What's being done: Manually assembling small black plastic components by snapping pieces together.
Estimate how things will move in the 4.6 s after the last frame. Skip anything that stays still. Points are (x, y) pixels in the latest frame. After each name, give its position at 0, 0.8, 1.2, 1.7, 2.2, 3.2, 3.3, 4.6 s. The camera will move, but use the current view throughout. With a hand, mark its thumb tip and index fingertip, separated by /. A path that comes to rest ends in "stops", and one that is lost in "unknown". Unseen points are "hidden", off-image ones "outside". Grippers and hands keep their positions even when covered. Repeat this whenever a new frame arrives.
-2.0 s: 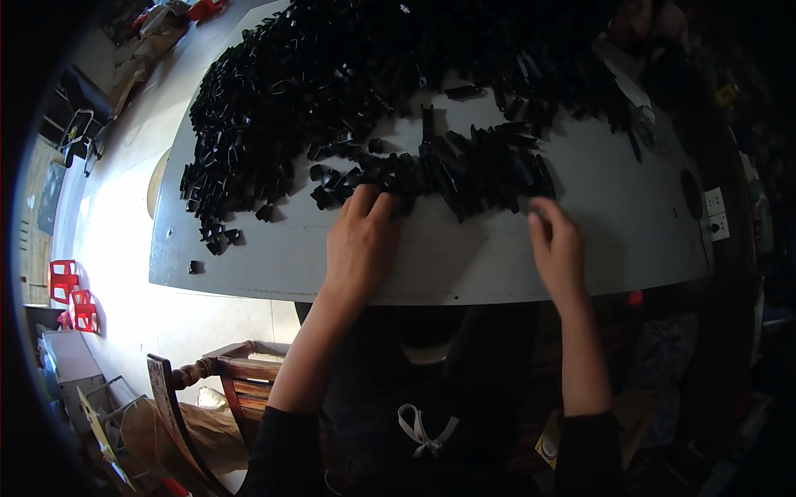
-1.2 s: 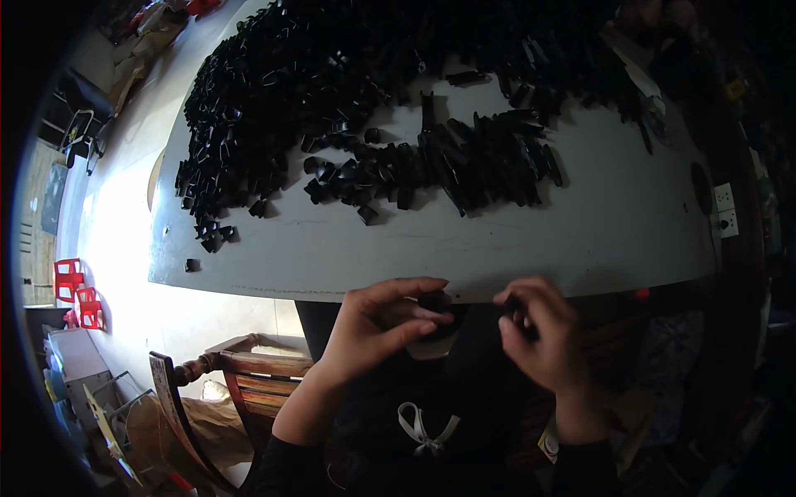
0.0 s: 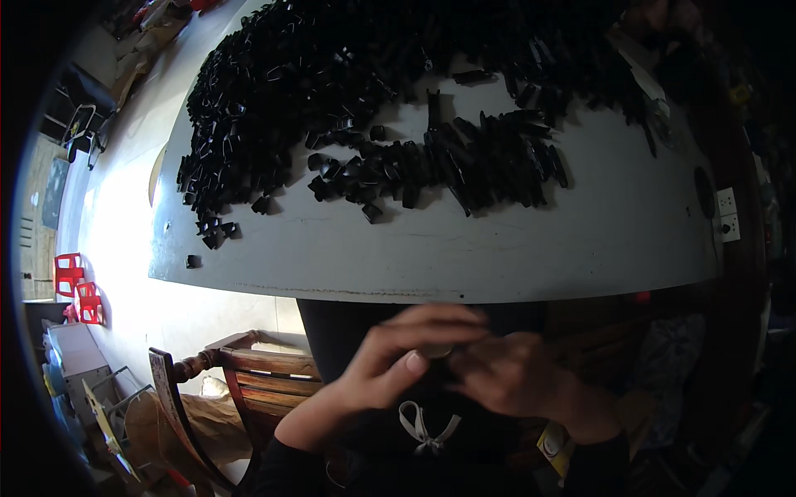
long black plastic piece: hidden (536, 203) (505, 292) (469, 320) (467, 324) hidden hidden hidden
small black plastic cap: (372, 212) (402, 263) (422, 297) (431, 322) (433, 327) hidden hidden hidden
long black plastic piece: hidden hidden hidden hidden hidden (547, 172) (543, 170) (462, 302)
left hand: (468, 368)/(485, 343) (377, 217)/(353, 214) (416, 308)/(413, 293) (425, 330)/(413, 318) (428, 336)/(421, 327) (420, 203)/(405, 195) (418, 201)/(403, 194) (418, 312)/(419, 306)
right hand: (448, 375)/(450, 354) (530, 207)/(544, 197) (504, 304)/(506, 274) (484, 341)/(481, 311) (486, 339)/(481, 316) (544, 183)/(552, 172) (544, 180)/(552, 169) (479, 316)/(486, 297)

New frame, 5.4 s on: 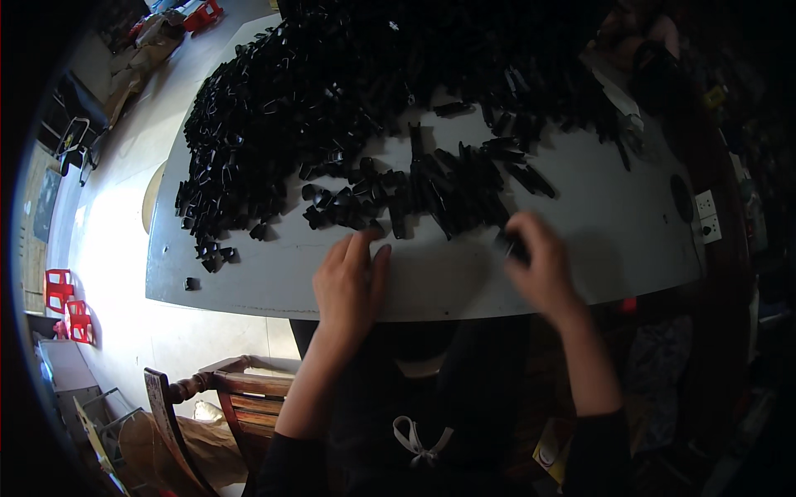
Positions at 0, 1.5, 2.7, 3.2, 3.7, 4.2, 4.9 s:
bunch of black plastic pieces: (512, 246) (472, 309) (447, 372) (423, 326) (415, 260) (468, 318) (448, 362)
left hand: (387, 254)/(380, 245) (411, 350)/(418, 338) (422, 377)/(424, 368) (388, 282)/(392, 270) (352, 253)/(342, 250) (368, 263)/(362, 255) (399, 350)/(395, 340)
right hand: (509, 255)/(506, 228) (444, 313)/(448, 300) (458, 368)/(442, 353) (433, 299)/(425, 293) (417, 240)/(406, 226) (457, 307)/(447, 281) (438, 352)/(437, 322)

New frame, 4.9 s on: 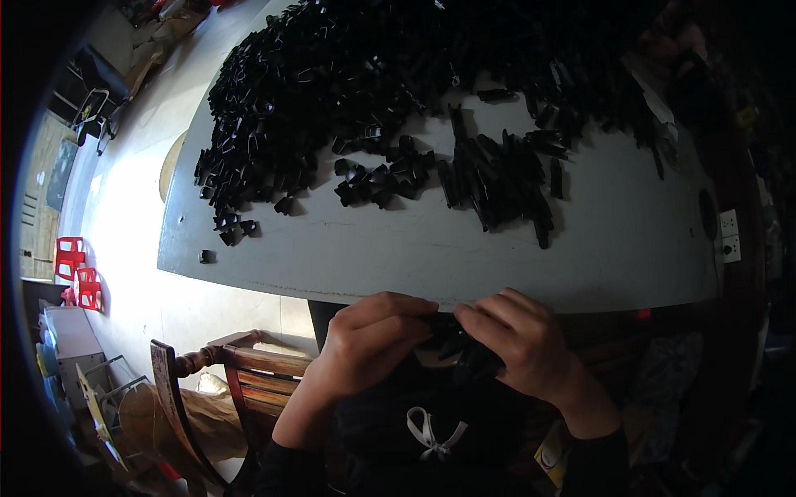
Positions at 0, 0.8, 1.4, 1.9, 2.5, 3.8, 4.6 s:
bunch of black plastic pieces: (473, 357) (434, 211) (488, 330) (490, 349) hidden hidden hidden
long black plastic piece: hidden hidden (459, 291) (451, 312) hidden hidden hidden
left hand: (425, 341)/(422, 331) (386, 207)/(379, 199) (412, 302)/(409, 294) (415, 324)/(412, 320) (434, 361)/(458, 352) (422, 326)/(419, 320) (441, 335)/(462, 338)
right hand: (463, 345)/(465, 315) (464, 212)/(457, 200) (477, 313)/(477, 287) (461, 337)/(469, 300) (432, 385)/(430, 363) (464, 323)/(459, 302) (421, 372)/(419, 354)

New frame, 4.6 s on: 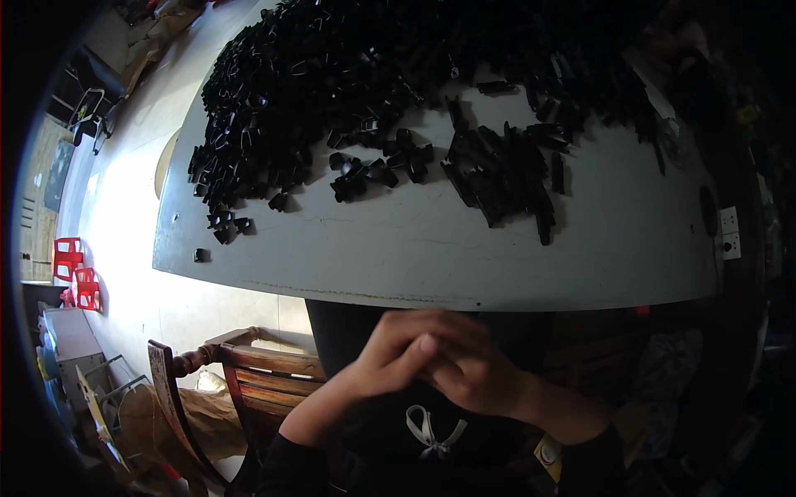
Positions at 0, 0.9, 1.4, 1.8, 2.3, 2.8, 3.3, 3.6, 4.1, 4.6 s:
long black plastic piece: hidden (503, 251) (462, 266) (460, 288) hidden hidden hidden hidden hidden hidden
small black plastic cap: hidden hidden (431, 257) (433, 282) hidden hidden hidden hidden hidden hidden
bunch of black plastic pieces: hidden (509, 294) (487, 310) (484, 330) (519, 273) (541, 232) (511, 333) (512, 344) (505, 363) (509, 368)
long black plastic piece: hidden hidden hidden hidden hidden hidden (481, 296) (483, 306) (476, 322) (479, 324)
small black plastic cap: hidden hidden hidden hidden hidden hidden (448, 293) (449, 300) (453, 323) (453, 325)
left hand: (441, 333)/(462, 336) (372, 188)/(380, 170) (415, 271)/(420, 262) (421, 298)/(425, 291) (464, 336)/(480, 328) (385, 194)/(400, 180) (447, 311)/(440, 281) (447, 317)/(443, 289) (451, 337)/(444, 317) (444, 339)/(440, 316)
right hand: (420, 369)/(419, 352) (508, 258)/(512, 238) (467, 275)/(470, 252) (466, 301)/(470, 276) (451, 349)/(446, 332) (566, 216)/(541, 202) (503, 319)/(502, 285) (501, 330)/(503, 296) (497, 335)/(499, 315) (495, 349)/(500, 323)

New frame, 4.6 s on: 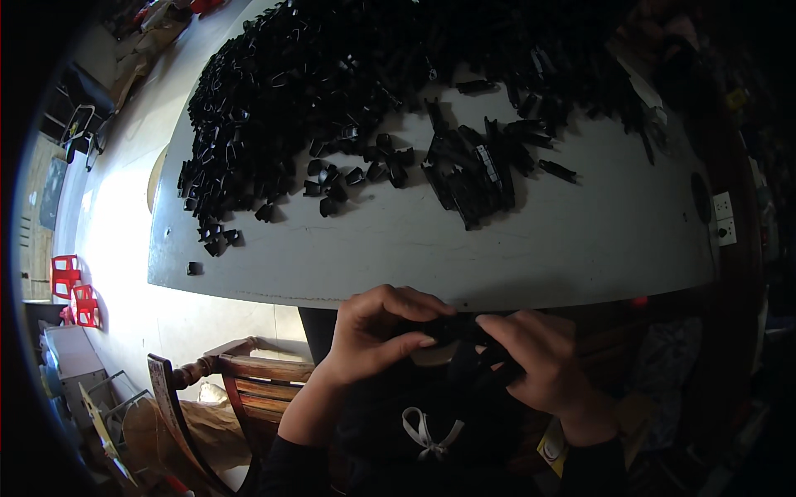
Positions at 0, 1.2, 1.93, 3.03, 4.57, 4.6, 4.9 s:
bunch of black plastic pieces: (498, 370) (556, 191) (480, 359) (474, 221) (427, 357) (432, 365) hidden
long black plastic piece: (557, 170) hidden (454, 324) hidden hidden hidden hidden
left hand: (429, 344)/(424, 321) (325, 237)/(333, 221) (418, 338)/(418, 332) (347, 184)/(350, 174) (395, 292)/(394, 272) (380, 264)/(377, 245) (345, 200)/(328, 193)
right hand: (483, 352)/(486, 325) (573, 204)/(567, 180) (468, 338)/(473, 312) (475, 184)/(455, 187) (444, 384)/(430, 350) (443, 381)/(433, 343) (438, 237)/(448, 222)

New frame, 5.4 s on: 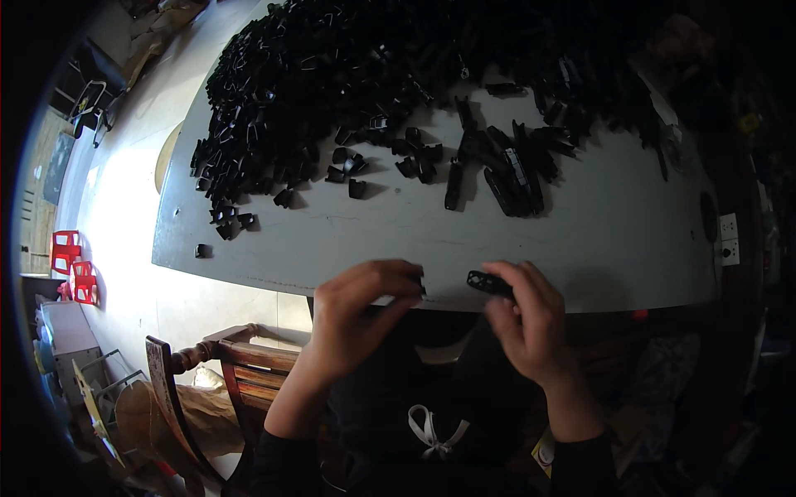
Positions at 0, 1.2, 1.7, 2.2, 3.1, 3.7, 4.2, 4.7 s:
long black plastic piece: (454, 184) (454, 184) (457, 236) (452, 299) hidden hidden hidden hidden
small black plastic cap: (357, 189) (357, 189) (387, 224) (421, 296) hidden hidden hidden hidden
long black plastic piece: hidden hidden hidden hidden (507, 196) (482, 269) (465, 309) hidden
small black plastic cap: hidden hidden hidden hidden hidden (430, 268) (438, 305) hidden
left hand: (411, 296)/(410, 286) (444, 317)/(457, 304) (386, 239)/(384, 230) (420, 315)/(412, 303) (404, 191)/(405, 180) (426, 286)/(421, 274) (434, 321)/(428, 316) (438, 353)/(474, 344)
right hand: (504, 286)/(495, 265) (434, 339)/(428, 324) (461, 237)/(463, 226) (457, 313)/(464, 286) (504, 216)/(518, 206) (490, 280)/(497, 260) (489, 324)/(479, 293) (447, 364)/(436, 349)

